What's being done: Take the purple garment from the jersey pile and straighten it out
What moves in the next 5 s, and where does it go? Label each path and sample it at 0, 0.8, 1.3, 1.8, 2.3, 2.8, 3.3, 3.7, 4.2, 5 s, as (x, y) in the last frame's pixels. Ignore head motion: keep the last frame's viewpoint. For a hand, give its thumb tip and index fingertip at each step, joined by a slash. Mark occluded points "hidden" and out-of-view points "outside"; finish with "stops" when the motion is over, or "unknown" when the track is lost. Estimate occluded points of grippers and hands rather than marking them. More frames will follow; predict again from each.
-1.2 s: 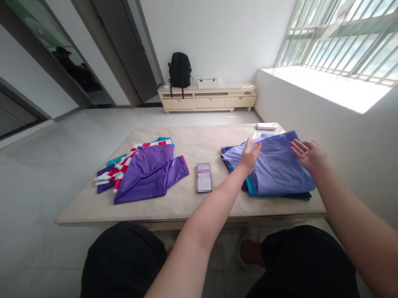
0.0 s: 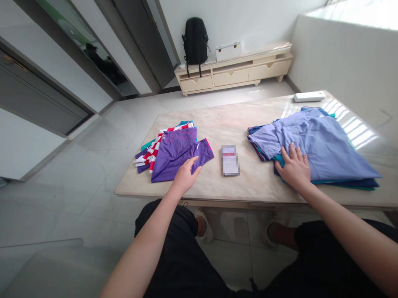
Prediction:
purple T-shirt: (177, 153) (177, 153) (182, 152) (184, 151) (189, 152) (190, 154) (233, 210) (241, 217) (260, 224) (257, 223)
left hand: (199, 167)/(198, 156) (185, 161)/(178, 154) (184, 159)/(181, 154) (183, 157)/(180, 154) (182, 155)/(179, 157) (178, 143)/(176, 143) (210, 166)/(210, 168) (215, 176)/(214, 171) stops
right hand: (276, 160)/(282, 147) (278, 161)/(282, 147) (278, 161)/(282, 148) (278, 160)/(281, 148) (277, 158)/(283, 144) (259, 164)/(255, 156) (225, 209)/(220, 209) (258, 231)/(253, 231) (257, 223)/(250, 221) (256, 225)/(253, 223)

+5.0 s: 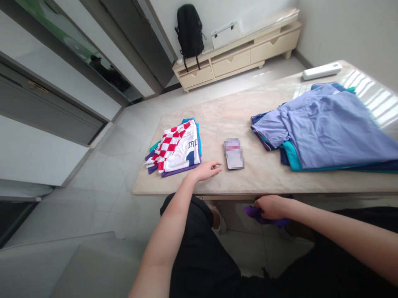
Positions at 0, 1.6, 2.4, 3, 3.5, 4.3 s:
purple T-shirt: (261, 217) hidden (258, 208) (247, 208) (237, 205) (245, 198)
left hand: (221, 172)/(220, 167) (223, 175)/(223, 168) (234, 193)/(240, 186) (241, 193)/(232, 195) (243, 194)/(238, 195) (242, 187)/(238, 190)

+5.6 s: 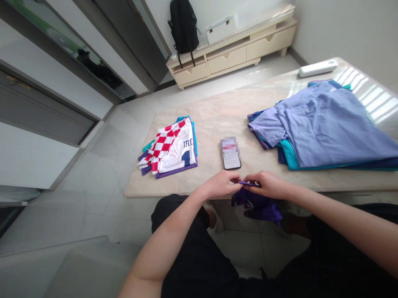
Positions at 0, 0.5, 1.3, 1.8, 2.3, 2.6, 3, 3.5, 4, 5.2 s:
purple T-shirt: (255, 204) (255, 195) (250, 187) (253, 186) (252, 195) (256, 192) (262, 187) (259, 196) (268, 186) (247, 196)
left hand: (242, 186)/(243, 187) (246, 196)/(247, 185) (250, 197)/(254, 176) (244, 185)/(246, 188) (247, 193)/(251, 190) (249, 196)/(250, 179) (254, 193)/(250, 195) (252, 195)/(248, 196) (241, 205)/(244, 203) (201, 188)/(202, 189)
right hand: (247, 189)/(248, 190) (248, 185)/(251, 184) (249, 186)/(248, 179) (256, 169)/(253, 156) (249, 192)/(245, 186) (254, 177)/(250, 177) (263, 166)/(261, 166) (249, 186)/(246, 185) (272, 154)/(272, 154) (262, 180)/(262, 176)

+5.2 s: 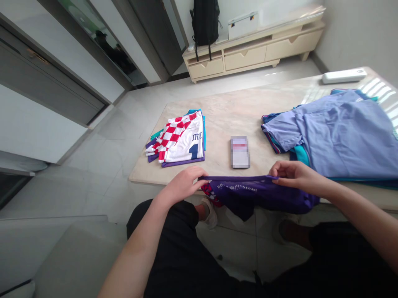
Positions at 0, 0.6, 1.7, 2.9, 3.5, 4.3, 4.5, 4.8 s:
purple T-shirt: (255, 195) (244, 188) (249, 252) (251, 272) (251, 268) outside outside outside
left hand: (209, 180)/(210, 181) (207, 172)/(212, 169) (208, 255)/(204, 248) (201, 261)/(202, 256) (192, 233)/(195, 229) outside outside outside
right hand: (273, 181)/(273, 178) (266, 173)/(265, 174) (302, 243)/(302, 230) (323, 258)/(320, 234) (333, 270)/(326, 256) outside outside outside

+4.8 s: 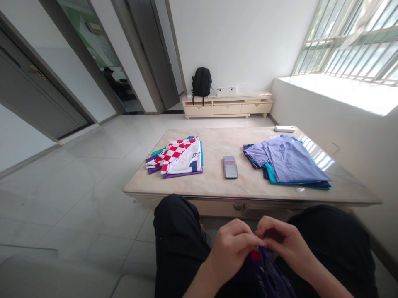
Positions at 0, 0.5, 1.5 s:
purple T-shirt: (266, 272) (261, 252) (256, 242)
left hand: (259, 244)/(267, 245) (247, 229)/(254, 228) (241, 224)/(246, 225)
right hand: (259, 239)/(260, 240) (258, 231)/(252, 224) (259, 237)/(251, 229)

